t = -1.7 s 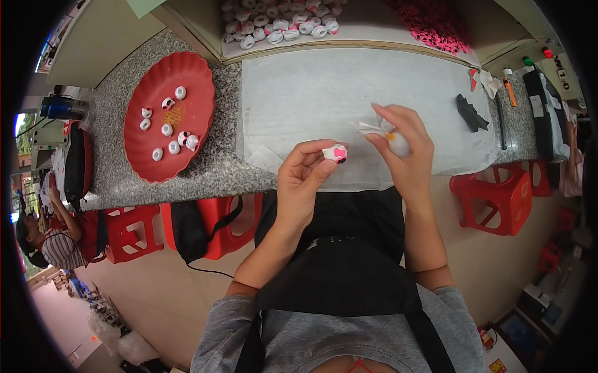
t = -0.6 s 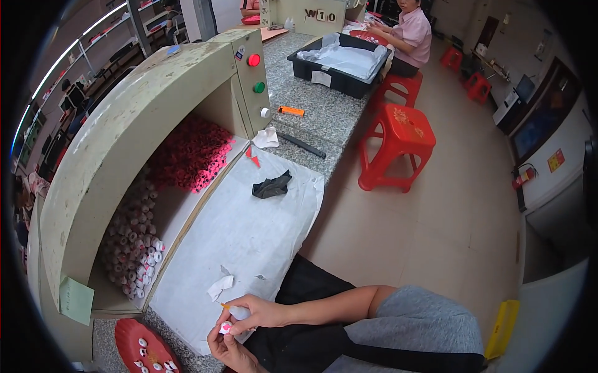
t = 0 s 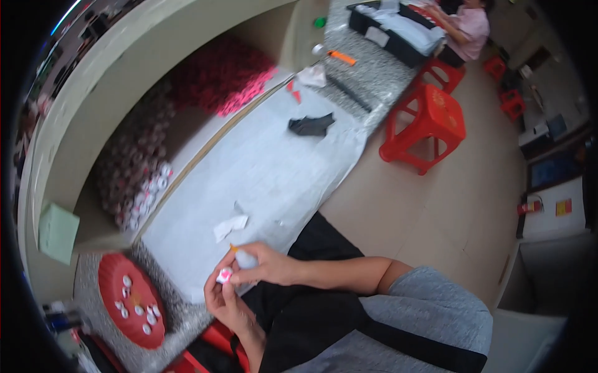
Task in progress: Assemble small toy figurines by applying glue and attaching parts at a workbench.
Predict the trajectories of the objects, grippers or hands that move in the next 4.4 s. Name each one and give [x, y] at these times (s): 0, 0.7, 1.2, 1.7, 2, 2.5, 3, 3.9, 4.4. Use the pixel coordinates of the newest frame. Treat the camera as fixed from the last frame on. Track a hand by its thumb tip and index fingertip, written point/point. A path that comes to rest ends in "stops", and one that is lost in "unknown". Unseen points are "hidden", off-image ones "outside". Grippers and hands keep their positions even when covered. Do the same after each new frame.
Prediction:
glue bottle with orange nozzle: [245, 258] [248, 255] [253, 264] [260, 237] [285, 212] [296, 208] [281, 212] [264, 277] [265, 288]
white toy cat head with pink bow: [225, 275] [237, 265] [248, 276] [136, 287] [133, 279] [129, 266] stops
white toy cat head with pink bow: hidden hidden hidden hidden hidden hidden [193, 222] [220, 275] [224, 274]
left hand: [226, 282]/[217, 270] [234, 280]/[224, 266] [246, 291]/[234, 281] [140, 293]/[128, 286] [148, 231]/[146, 228] [175, 100]/[173, 95] [198, 223]/[192, 207] [228, 286]/[211, 266] [232, 284]/[214, 265]
right hand: [232, 277]/[222, 268] [238, 272]/[230, 261] [249, 286]/[239, 268] [250, 256]/[237, 243] [267, 230]/[259, 217] [275, 221]/[269, 212] [285, 221]/[272, 198] [268, 300]/[267, 257] [269, 313]/[270, 274]

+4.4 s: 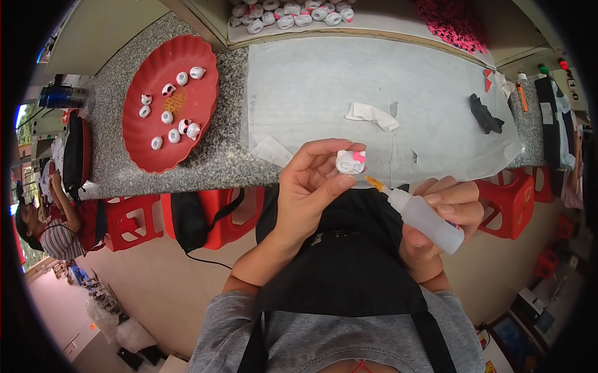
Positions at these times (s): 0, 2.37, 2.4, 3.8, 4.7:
glue bottle with orange nozzle: [425, 219] [416, 220] [417, 221] [423, 136] [411, 163]
white toy cat head with pink bow: [350, 161] [353, 163] [354, 163] [339, 145] [353, 155]
small pink and black toy part: hidden hidden hidden [389, 130] [359, 168]
left hand: [353, 179]/[344, 142] [356, 181]/[353, 150] [356, 180]/[353, 149] [344, 162]/[335, 128] [349, 168]/[353, 145]
right hand: [406, 248]/[441, 209] [386, 241]/[434, 213] [388, 240]/[435, 211] [390, 139]/[386, 121] [374, 169]/[379, 164]

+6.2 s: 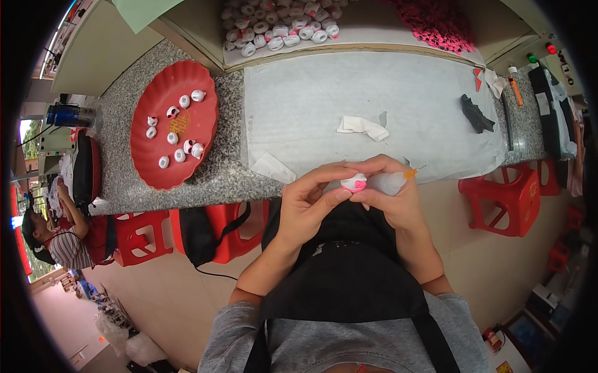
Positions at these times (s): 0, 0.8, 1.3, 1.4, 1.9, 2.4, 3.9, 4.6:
glue bottle with orange nozzle: [388, 182] [385, 182] [383, 179] [383, 179] [387, 179] [382, 184] [433, 188] [406, 184]
white toy cat head with pink bow: [353, 182] [348, 178] [346, 175] [346, 175] [348, 180] [341, 185] [201, 119] [201, 119]
left hand: [345, 195]/[348, 173] [342, 193]/[347, 169] [343, 189]/[343, 165] [343, 189]/[343, 165] [346, 193]/[346, 170] [343, 194]/[343, 176] outside [328, 164]/[335, 148]
right hand: [354, 194]/[351, 169] [354, 192]/[350, 166] [355, 187]/[346, 162] [355, 186]/[346, 163] [359, 192]/[349, 170] [351, 195]/[345, 169] [414, 190]/[411, 166] [406, 196]/[399, 171]

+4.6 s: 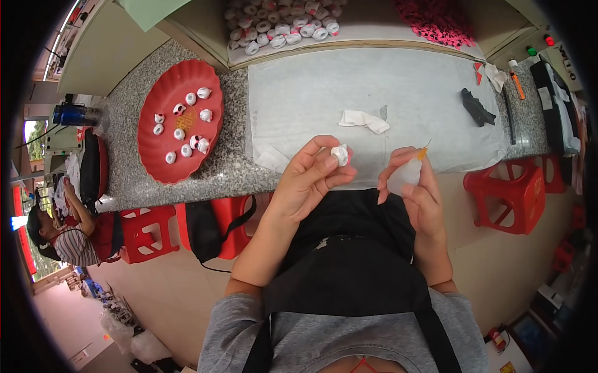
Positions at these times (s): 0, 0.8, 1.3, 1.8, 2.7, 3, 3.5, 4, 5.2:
glue bottle with orange nozzle: [406, 175] [426, 184] [410, 208] [406, 213] [409, 218] [413, 214] [410, 213] [410, 215] [402, 215]
white toy cat head with pink bow: [339, 155] [336, 166] [342, 170] [341, 170] [347, 173] stops
left hand: [330, 157]/[337, 142] [336, 181]/[330, 149] [341, 185]/[334, 154] [340, 186]/[334, 155] [346, 189]/[341, 159] [343, 190]/[340, 159] [347, 190]/[341, 159] [350, 191]/[344, 164] [345, 190]/[343, 165]
right hand: [406, 188]/[399, 163] [428, 197]/[442, 164] [390, 231]/[431, 197] [383, 235]/[428, 203] [389, 234]/[432, 213] [395, 227]/[434, 207] [393, 231]/[433, 208] [390, 232]/[433, 210] [382, 234]/[423, 205]

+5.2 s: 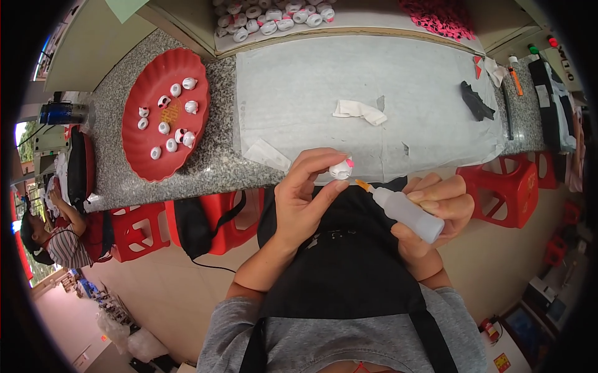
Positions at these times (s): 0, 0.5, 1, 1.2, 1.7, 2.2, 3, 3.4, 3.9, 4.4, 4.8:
glue bottle with orange nozzle: [408, 214] [437, 121] outside outside [426, 18] [381, 132] [412, 158] [398, 158] [394, 165] [386, 163] [388, 163]
white toy cat head with pink bow: [341, 169] [283, 146] [276, 138] [286, 137] [314, 135] [320, 144] [338, 143] [344, 153] [344, 157] [349, 161] [352, 163]
small pink and black toy part: hidden hidden hidden hidden [398, 18] [340, 134] [363, 160] [349, 162] [347, 164] [351, 170] [354, 172]
left hand: [342, 184]/[340, 157] [289, 161]/[274, 134] [281, 152]/[267, 126] unknown
right hand: [386, 235]/[431, 204] [421, 131]/[438, 112] outside outside [402, 24]/[400, 15] [353, 138]/[356, 137] [377, 165]/[384, 159] [362, 165]/[369, 159] [360, 167]/[372, 158] [354, 176]/[349, 144] [355, 175]/[352, 148]

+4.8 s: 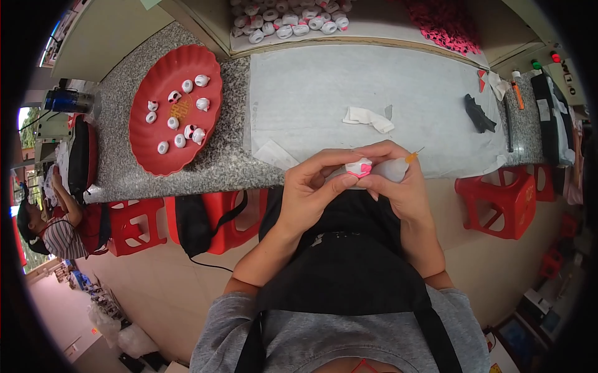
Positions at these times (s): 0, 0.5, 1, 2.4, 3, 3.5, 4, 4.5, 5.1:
glue bottle with orange nozzle: [392, 169] [395, 169] [396, 165] [396, 168] [398, 174] [400, 178] [399, 175] [384, 178] [375, 167]
white toy cat head with pink bow: [359, 168] [361, 169] [362, 162] [363, 163] [363, 168] [366, 172] [363, 165] [348, 170] [340, 162]
small pink and black toy part: [361, 176] [362, 178] [363, 171] [363, 171] [364, 177] [367, 179] [363, 173] [346, 178] hidden
left hand: [351, 179]/[355, 155] [353, 180]/[359, 161] [355, 174]/[359, 151] [358, 175]/[362, 154] [360, 181]/[360, 158] [360, 185]/[361, 164] [359, 177]/[358, 156] [340, 179]/[334, 161] [329, 171]/[327, 148]
right hand: [361, 179]/[359, 153] [364, 181]/[366, 161] [366, 176]/[367, 154] [371, 174]/[366, 156] [369, 180]/[364, 158] [371, 183]/[368, 163] [368, 177]/[365, 156] [356, 184]/[349, 161] [346, 179]/[340, 157]

